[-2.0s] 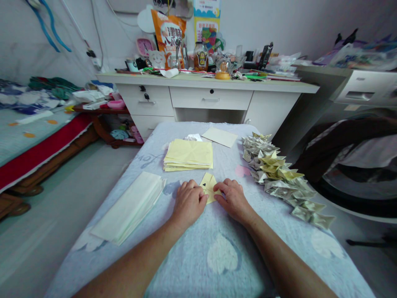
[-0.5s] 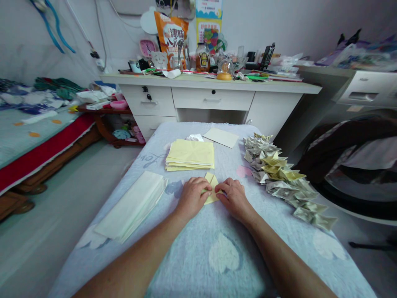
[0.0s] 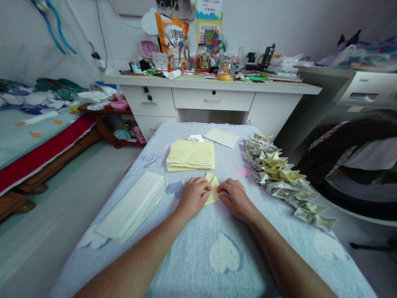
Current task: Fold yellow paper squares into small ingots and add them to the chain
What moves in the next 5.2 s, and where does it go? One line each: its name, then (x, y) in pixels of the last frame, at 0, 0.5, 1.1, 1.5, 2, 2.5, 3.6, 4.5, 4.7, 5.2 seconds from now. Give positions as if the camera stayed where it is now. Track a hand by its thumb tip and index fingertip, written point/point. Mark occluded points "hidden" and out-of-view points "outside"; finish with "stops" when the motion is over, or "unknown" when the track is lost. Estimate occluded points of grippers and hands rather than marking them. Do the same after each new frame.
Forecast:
folded yellow paper: (212, 189) (211, 189) (210, 189) (210, 190) (211, 190) (210, 189) (206, 191) (212, 194) (211, 205) (209, 195)
left hand: (209, 193)/(212, 192) (208, 196)/(213, 195) (208, 204)/(212, 196) (202, 205)/(213, 195) (201, 205)/(212, 198) (205, 204)/(205, 198) (211, 192)/(211, 186) (210, 191)/(208, 179) (205, 185)/(205, 177) (204, 189)/(202, 185)
right hand: (221, 196)/(217, 193) (220, 195)/(217, 193) (212, 199)/(217, 192) (220, 196)/(220, 188) (224, 186)/(223, 187) (219, 191)/(222, 186) (213, 191)/(217, 195) (221, 180)/(224, 185) (216, 187)/(219, 190) (216, 191)/(221, 187)

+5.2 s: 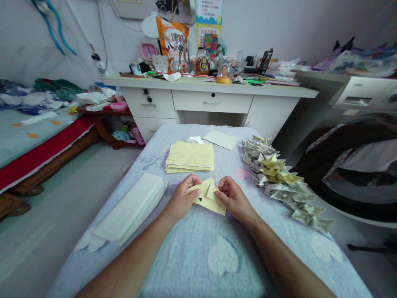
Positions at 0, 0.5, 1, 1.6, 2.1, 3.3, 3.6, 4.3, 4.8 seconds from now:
left hand: (203, 190)/(201, 187) (204, 199)/(207, 197) (203, 204)/(209, 196) (204, 210)/(209, 197) (201, 212)/(210, 196) (201, 202)/(204, 204) (203, 202)/(206, 205) (204, 196)/(200, 201) (198, 198)/(198, 198)
right hand: (215, 193)/(220, 189) (222, 195)/(216, 193) (215, 213)/(213, 193) (219, 207)/(213, 194) (220, 208)/(212, 193) (219, 199)/(216, 202) (218, 199)/(216, 201) (219, 195)/(220, 198) (222, 193)/(225, 196)

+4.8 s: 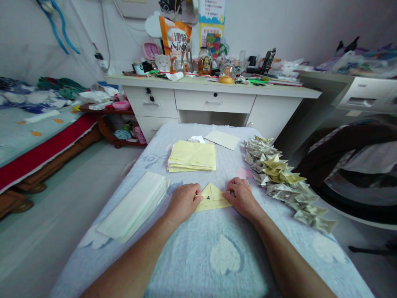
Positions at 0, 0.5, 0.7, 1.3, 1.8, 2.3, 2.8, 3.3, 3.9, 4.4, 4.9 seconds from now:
folded yellow paper: (212, 198) (211, 198) (211, 198) (209, 198) (212, 198) (212, 198) (211, 199) (212, 193) (221, 188) (231, 182) (224, 186)
left hand: (200, 197)/(199, 198) (201, 199)/(204, 199) (207, 199)/(204, 199) (201, 200)/(201, 194) (194, 201)/(199, 194) (192, 201)/(200, 192) (190, 202)/(200, 195) (203, 205)/(207, 195) (216, 201)/(218, 199) (215, 202)/(213, 207) (215, 202)/(211, 175)
right hand: (224, 193)/(226, 196) (223, 196)/(218, 197) (216, 195)/(217, 196) (211, 197)/(219, 185) (223, 196)/(227, 181) (229, 193)/(229, 186) (221, 198)/(224, 196) (223, 190)/(226, 192) (221, 188)/(218, 183) (231, 178)/(229, 173) (227, 189)/(224, 187)

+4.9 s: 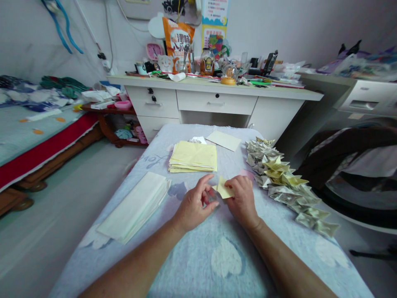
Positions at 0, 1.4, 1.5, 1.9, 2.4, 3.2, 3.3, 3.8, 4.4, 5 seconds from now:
folded yellow paper: (225, 188) (216, 192) stops
left hand: (216, 203)/(213, 176) (207, 199)/(208, 202) (207, 197)/(207, 200) (205, 194)/(204, 198) (203, 192)/(201, 197) (201, 193)/(200, 196) (201, 193)/(200, 196) (202, 194)/(209, 189) (210, 199)/(214, 197) (210, 201)/(214, 199)
right hand: (228, 190)/(225, 188) (231, 198)/(226, 199) (230, 196)/(227, 199) (230, 191)/(230, 196) (230, 190)/(231, 195) (230, 190)/(232, 195) (231, 190)/(232, 195) (232, 191)/(233, 193) (232, 190)/(234, 194) (231, 191)/(227, 192)

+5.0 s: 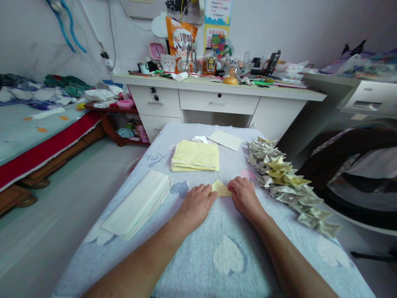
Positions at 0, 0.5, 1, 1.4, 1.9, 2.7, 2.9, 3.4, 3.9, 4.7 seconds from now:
left hand: (212, 200)/(216, 198) (211, 203)/(219, 200) (210, 203)/(214, 200) (205, 205)/(207, 204) (200, 203)/(201, 205) (209, 200)/(214, 192) (211, 200)/(215, 190) (212, 198)/(216, 190) (212, 191)/(214, 189) (219, 196)/(211, 197)
right hand: (233, 190)/(228, 191) (223, 192)/(225, 193) (217, 193)/(224, 190) (224, 193)/(226, 186) (234, 190)/(232, 180) (222, 199)/(218, 188) (222, 197)/(218, 189) (221, 195)/(217, 192) (224, 189)/(223, 191) (226, 184)/(225, 183)

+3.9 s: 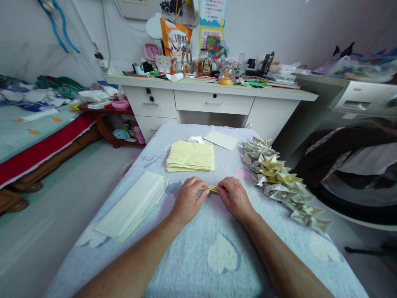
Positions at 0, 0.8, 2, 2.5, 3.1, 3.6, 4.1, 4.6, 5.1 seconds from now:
left hand: (207, 191)/(209, 189) (213, 195)/(205, 197) (215, 194)/(214, 191) (215, 196)/(211, 194) (217, 200)/(214, 194) stops
right hand: (219, 188)/(218, 190) (220, 184)/(220, 182) (214, 193)/(216, 194) (214, 194)/(217, 195) (216, 193)/(221, 192) stops

